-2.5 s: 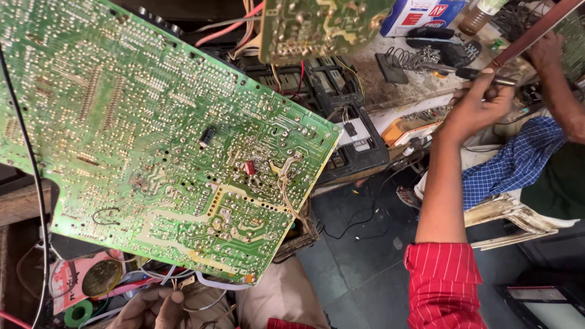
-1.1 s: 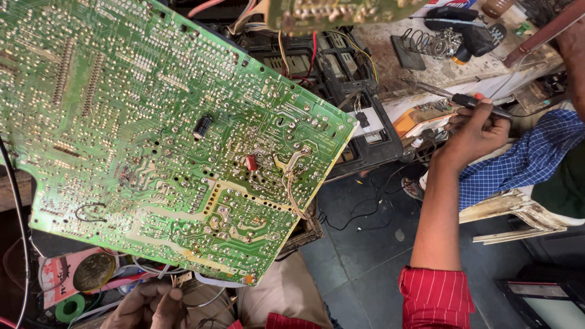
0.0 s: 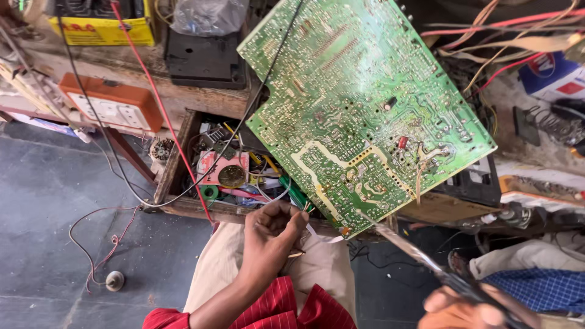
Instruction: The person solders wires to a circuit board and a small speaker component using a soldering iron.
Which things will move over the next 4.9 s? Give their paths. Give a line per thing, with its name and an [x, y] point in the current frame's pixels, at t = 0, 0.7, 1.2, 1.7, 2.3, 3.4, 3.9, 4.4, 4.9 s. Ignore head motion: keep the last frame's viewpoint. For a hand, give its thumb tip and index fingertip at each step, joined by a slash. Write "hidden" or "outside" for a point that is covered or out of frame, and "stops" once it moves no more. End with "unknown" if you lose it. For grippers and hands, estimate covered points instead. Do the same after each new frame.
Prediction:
black-handled soldering iron: [443, 273] [395, 271] [392, 271] [392, 272] [389, 268] [389, 267] stops
right hand: [494, 284]/[490, 276] [425, 291]/[428, 281] [422, 289]/[424, 278] [423, 290]/[423, 280] [420, 290]/[421, 279] [420, 291]/[421, 277] stops

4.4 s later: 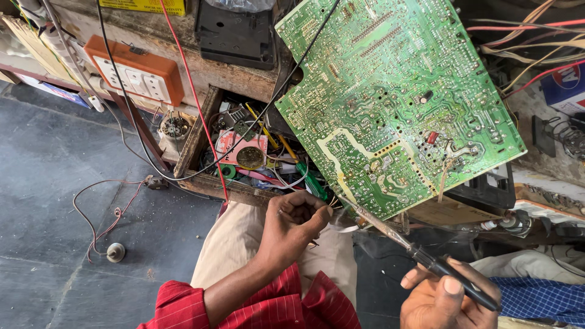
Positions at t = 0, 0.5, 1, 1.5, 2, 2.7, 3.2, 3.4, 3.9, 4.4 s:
black-handled soldering iron: [418, 252] [415, 252] [415, 253] [418, 254] [437, 256] [438, 256] [425, 253] [420, 252] [413, 249] [415, 249]
thin brown twin wire: [331, 206] [331, 206] [331, 206] [331, 205] [330, 202] [327, 187] stops
left hand: [328, 209]/[326, 215] [330, 210]/[327, 216] [330, 211]/[327, 216] [329, 209]/[327, 216] [328, 207]/[327, 212] [328, 192]/[327, 199] stops
right hand: [454, 279]/[450, 269] [448, 278]/[448, 266] [449, 278]/[448, 268] [455, 282]/[455, 266] [479, 281]/[474, 272] [481, 282]/[477, 271] [460, 282]/[464, 269] [451, 279]/[461, 264] [441, 274]/[454, 260] [446, 278]/[452, 263]

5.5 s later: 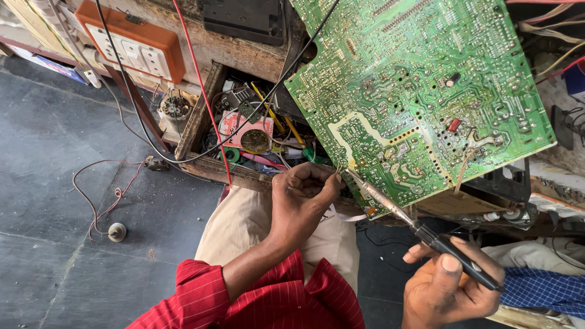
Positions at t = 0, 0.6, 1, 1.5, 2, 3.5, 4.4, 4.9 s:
black-handled soldering iron: [421, 230] [422, 232] [428, 234] [433, 238] [438, 243] [489, 303] [401, 302] [381, 258]
thin brown twin wire: [336, 173] [336, 172] [336, 171] [335, 171] [335, 176] [326, 204] [309, 209] [304, 204]
left hand: [337, 176]/[338, 180] [336, 176]/[338, 179] [336, 176]/[337, 179] [336, 176]/[336, 182] [330, 181]/[334, 175] [323, 236]/[323, 215] [320, 243]/[329, 247] [295, 220]/[309, 224]
right hand: [453, 254]/[456, 242] [449, 254]/[455, 244] [459, 265]/[462, 249] [464, 268]/[468, 255] [473, 277]/[476, 263] [515, 322]/[527, 316] [362, 308]/[405, 291] [326, 285]/[367, 293]

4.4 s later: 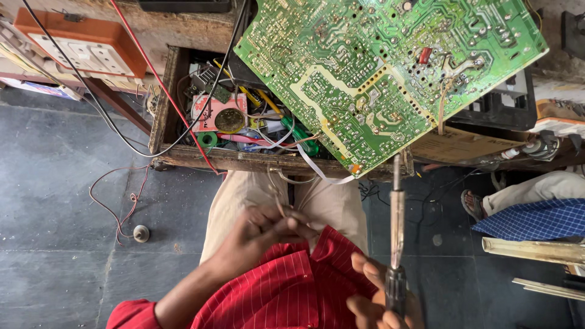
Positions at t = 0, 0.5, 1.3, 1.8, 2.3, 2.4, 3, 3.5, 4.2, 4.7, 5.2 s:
black-handled soldering iron: [396, 270] [355, 230] [386, 242] [369, 235] [378, 234] [382, 234] [377, 235] [377, 238] [372, 234] stops
thin brown twin wire: [278, 190] [258, 187] [261, 223] [266, 196] [247, 206] [244, 205] [238, 207] stops
small green and orange circuit board: hidden hidden [317, 276] [307, 283] [303, 276] [301, 277] [290, 280] [282, 285] stops
left hand: [293, 224]/[305, 226] [251, 205]/[268, 207] [301, 260]/[313, 237] [300, 238]/[309, 243] [303, 245]/[308, 242] [303, 246]/[305, 245] [303, 245]/[305, 242] [303, 249]/[308, 245] [301, 244]/[304, 238] stops
right hand: [356, 281]/[399, 257] [305, 265]/[336, 269] [323, 268]/[359, 278] [320, 269]/[350, 272] [334, 264]/[374, 264] [338, 263]/[384, 261] [349, 265]/[378, 264] [346, 263]/[376, 266] [344, 261]/[371, 260] stops

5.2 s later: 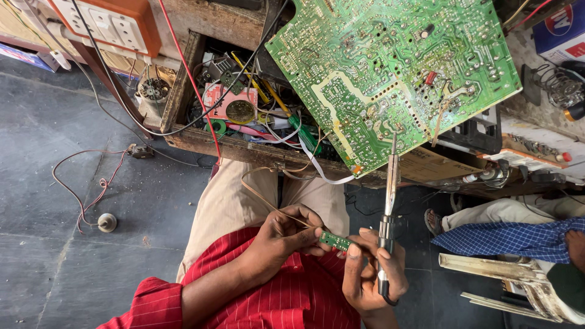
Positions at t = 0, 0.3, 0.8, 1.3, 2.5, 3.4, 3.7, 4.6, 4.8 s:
black-handled soldering iron: [388, 222] [387, 225] [388, 229] [392, 228] [383, 246] [380, 247] [379, 248] [391, 253] [416, 254]
thin brown twin wire: [256, 193] [256, 194] [246, 204] [259, 197] [321, 164] [326, 172] [323, 173] [326, 151] [327, 149]
small green and orange circuit board: [336, 241] [335, 242] [336, 241] [339, 241] [344, 251] [316, 223] stops
left hand: [317, 229]/[320, 228] [318, 230]/[319, 228] [319, 234]/[318, 230] [316, 229]/[315, 227] [321, 154]/[325, 140] [332, 150]/[331, 149] [331, 147]/[328, 145] [327, 153]/[325, 149] [324, 153]/[323, 148]
right hand: [355, 246]/[387, 242] [354, 249]/[386, 245] [353, 246]/[378, 251] [356, 248]/[384, 248] [358, 265]/[374, 263] [355, 267]/[368, 266] [353, 269]/[367, 267] [359, 272]/[380, 273] [387, 269]/[411, 261]

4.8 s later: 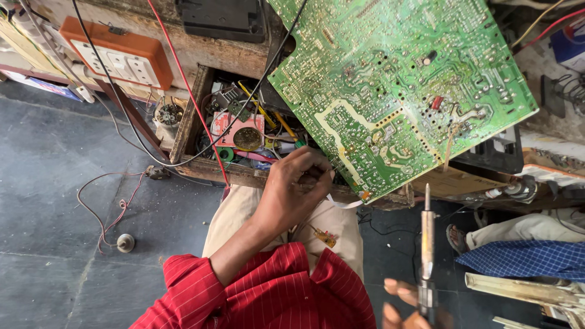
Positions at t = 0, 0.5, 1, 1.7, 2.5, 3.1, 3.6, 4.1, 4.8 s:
black-handled soldering iron: [427, 277] [456, 262] [418, 240] [403, 237] [398, 236] [394, 236] [394, 236] [396, 237] [403, 237]
right hand: [396, 293]/[421, 285] [476, 297]/[498, 286] [454, 279]/[453, 255] [426, 263]/[433, 242] [421, 264]/[424, 246] [416, 263]/[425, 244] [416, 264]/[423, 244] [422, 267]/[427, 245] [429, 269]/[436, 246]

